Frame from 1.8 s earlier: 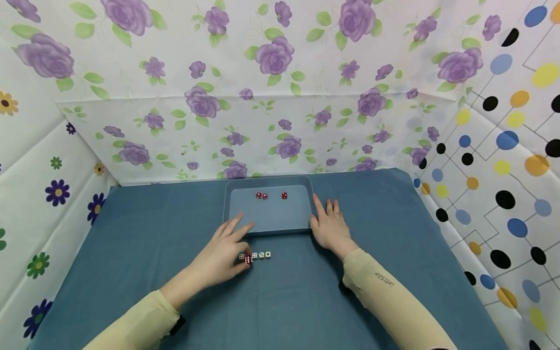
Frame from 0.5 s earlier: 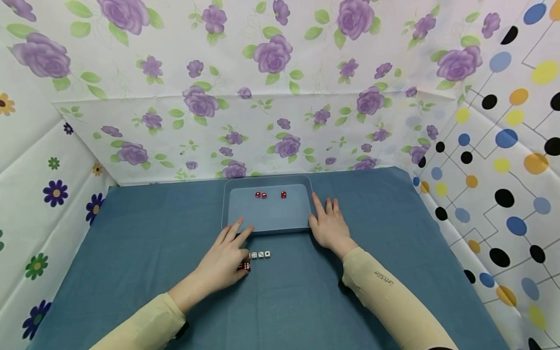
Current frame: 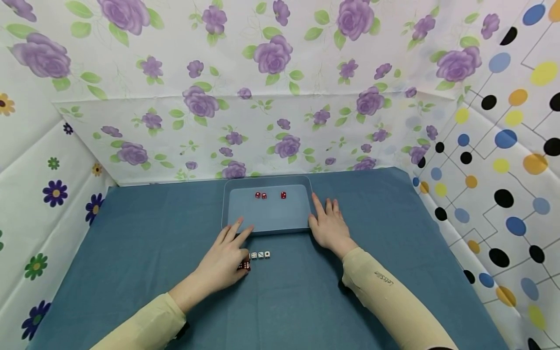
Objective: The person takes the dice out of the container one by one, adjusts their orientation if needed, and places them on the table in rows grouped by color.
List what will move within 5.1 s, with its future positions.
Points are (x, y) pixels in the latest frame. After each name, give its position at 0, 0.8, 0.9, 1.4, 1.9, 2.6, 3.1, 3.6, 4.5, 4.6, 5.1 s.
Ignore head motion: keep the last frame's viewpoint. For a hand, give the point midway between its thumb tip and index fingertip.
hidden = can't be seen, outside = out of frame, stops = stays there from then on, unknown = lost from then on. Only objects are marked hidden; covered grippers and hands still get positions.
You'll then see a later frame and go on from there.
left hand: (245, 264) (244, 263) (245, 263) (245, 263) (248, 261) (254, 234) (256, 211) (254, 194) (255, 196) stops

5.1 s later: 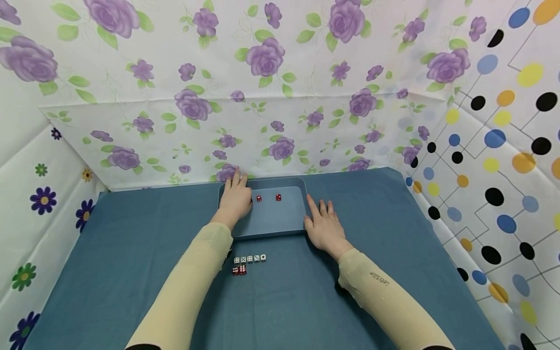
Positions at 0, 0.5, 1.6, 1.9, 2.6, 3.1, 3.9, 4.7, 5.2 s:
red die: (251, 199) (251, 201) (247, 218) (249, 225) (252, 252) (249, 265) stops
left hand: (247, 201) (246, 204) (246, 219) (248, 227) (250, 253) (248, 265) stops

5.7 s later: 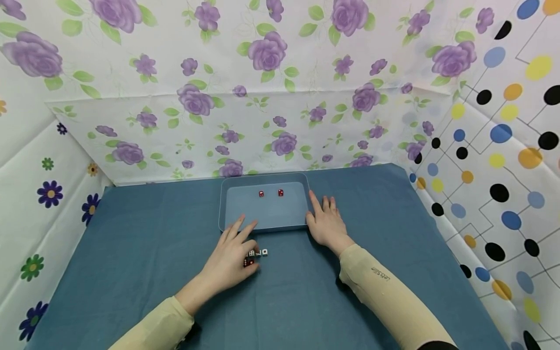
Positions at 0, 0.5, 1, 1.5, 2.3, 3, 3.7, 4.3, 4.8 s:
left hand: (256, 257) (256, 249) (259, 224) (260, 201) (258, 193) (259, 194) (259, 195) (260, 198) (262, 204)

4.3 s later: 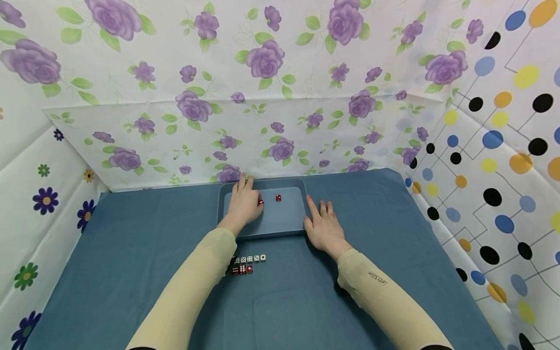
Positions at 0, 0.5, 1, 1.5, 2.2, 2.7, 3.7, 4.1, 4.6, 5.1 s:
red die: (261, 202) (262, 208) (257, 215) (256, 238) (256, 265) stops
left hand: (258, 203) (260, 209) (255, 217) (253, 240) (254, 265) stops

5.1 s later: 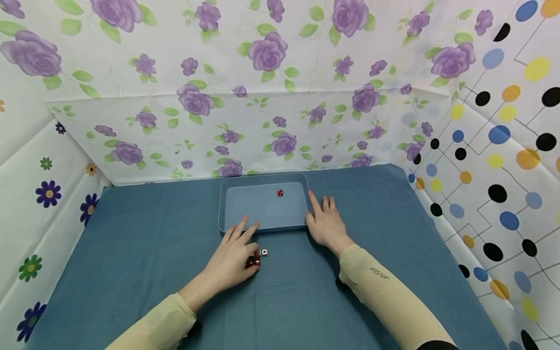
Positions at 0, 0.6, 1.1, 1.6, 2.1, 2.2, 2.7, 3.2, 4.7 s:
red die: (280, 193) (280, 193) (280, 193) (280, 193) (280, 193) (280, 193) (280, 194) (281, 198) (273, 223)
left hand: (254, 261) (263, 243) (271, 220) (275, 202) (277, 191) (277, 190) (278, 196) (276, 198) (270, 225)

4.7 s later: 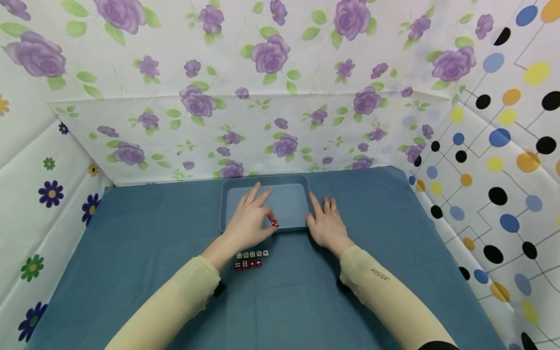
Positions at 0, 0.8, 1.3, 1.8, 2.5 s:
red die: (275, 224) (268, 261) stops
left hand: (272, 226) (265, 261) stops

